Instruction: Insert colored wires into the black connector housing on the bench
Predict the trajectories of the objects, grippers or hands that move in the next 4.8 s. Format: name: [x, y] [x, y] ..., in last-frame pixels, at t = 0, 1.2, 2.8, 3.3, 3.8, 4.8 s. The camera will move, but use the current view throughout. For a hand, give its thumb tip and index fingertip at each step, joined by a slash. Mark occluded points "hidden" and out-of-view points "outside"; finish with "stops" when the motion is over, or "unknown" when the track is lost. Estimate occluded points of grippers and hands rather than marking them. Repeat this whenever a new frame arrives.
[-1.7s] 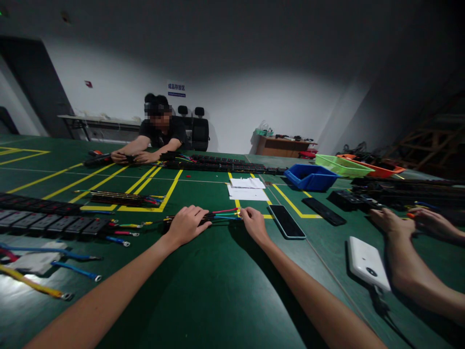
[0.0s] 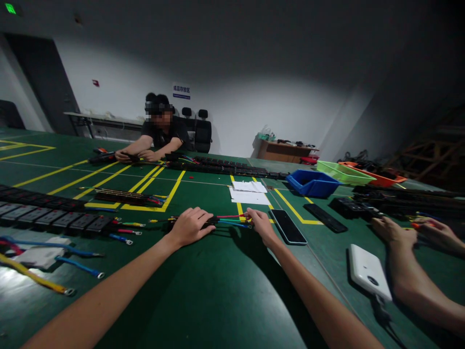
black connector housing with colored wires: [193, 222] [194, 221] [192, 220] [192, 222] [193, 223] [189, 191]
left hand: [214, 226]/[213, 216] [212, 228]/[214, 217] [212, 227]/[213, 217] [208, 224]/[208, 215] [203, 220]/[204, 213] [200, 197]/[200, 192]
right hand: [247, 208]/[244, 217] [239, 215]/[237, 219] [244, 211]/[239, 217] [246, 211]/[243, 220] [247, 210]/[243, 219] [258, 209]/[254, 216]

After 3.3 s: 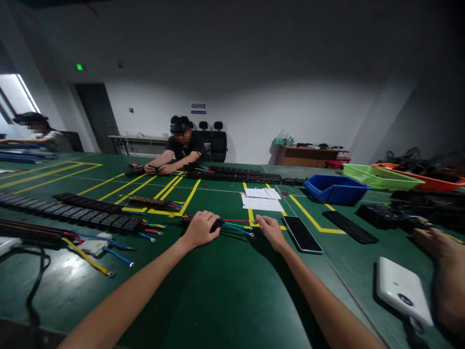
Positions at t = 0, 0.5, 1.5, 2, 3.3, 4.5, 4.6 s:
black connector housing with colored wires: [203, 223] [204, 223] [203, 196] [184, 193] [150, 195] stops
black and dark red connector housing with colored wires: [149, 204] [149, 204] [149, 204] [149, 204] [149, 203] [198, 215] [198, 215]
left hand: [219, 227]/[220, 219] [216, 223]/[216, 217] [214, 202]/[214, 198] [198, 198]/[199, 193] [159, 206]/[158, 203] [210, 216]/[211, 214] [211, 215]/[212, 213]
right hand: [256, 216]/[254, 225] [258, 215]/[254, 224] [269, 214]/[266, 222] [267, 215]/[264, 223] [263, 216]/[263, 226] stops

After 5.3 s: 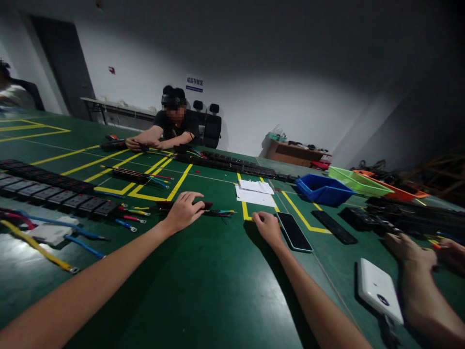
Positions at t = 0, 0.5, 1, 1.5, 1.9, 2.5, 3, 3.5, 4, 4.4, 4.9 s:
left hand: [202, 210]/[203, 207] [207, 213]/[204, 205] [212, 220]/[206, 206] [212, 221]/[208, 203] [213, 222]/[209, 205] [213, 224]/[209, 207] [213, 223]/[209, 207] [213, 222]/[208, 207] [212, 220]/[207, 203] stops
right hand: [254, 213]/[254, 222] [253, 214]/[254, 224] [253, 215]/[254, 224] [240, 216]/[243, 228] [237, 214]/[244, 227] [235, 217]/[241, 229] [242, 214]/[242, 225] [244, 213]/[239, 216] [243, 215]/[241, 220] [238, 219]/[237, 216] [233, 222]/[232, 217]

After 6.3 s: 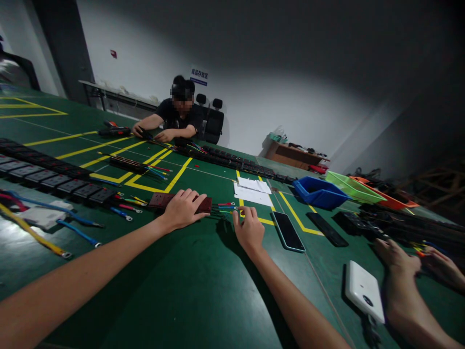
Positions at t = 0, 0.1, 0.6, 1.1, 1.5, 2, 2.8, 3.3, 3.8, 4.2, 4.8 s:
black and dark red connector housing with colored wires: [181, 203] [181, 203] [184, 203] [185, 203] [185, 203] [184, 204] [185, 205] [187, 209] stops
left hand: [209, 214]/[205, 196] [209, 214]/[206, 195] [209, 218]/[208, 196] [210, 219]/[209, 196] [210, 218]/[209, 196] [209, 218]/[208, 198] [211, 220]/[204, 200] [210, 229]/[209, 207] [211, 225]/[207, 204] [210, 226]/[208, 205] [209, 222]/[211, 204]

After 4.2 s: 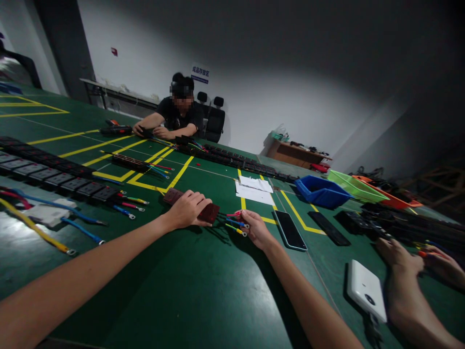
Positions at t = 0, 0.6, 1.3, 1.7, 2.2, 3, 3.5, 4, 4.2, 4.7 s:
left hand: [212, 225]/[210, 203] [211, 220]/[212, 202] [209, 213]/[208, 203] [210, 212]/[207, 202] [210, 212]/[207, 204] stops

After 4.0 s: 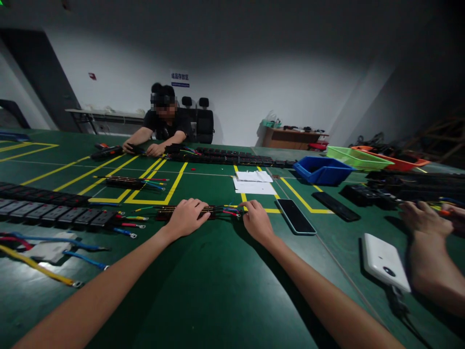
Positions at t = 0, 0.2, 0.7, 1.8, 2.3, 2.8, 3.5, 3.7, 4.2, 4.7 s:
right hand: [249, 214]/[239, 207] [249, 212]/[239, 215] [247, 214]/[237, 205] [238, 213]/[238, 216] [241, 210]/[240, 211] [238, 211]/[237, 200] [242, 210]/[239, 210] [240, 212]/[237, 204] [241, 208]/[239, 215] [235, 215]/[237, 206]

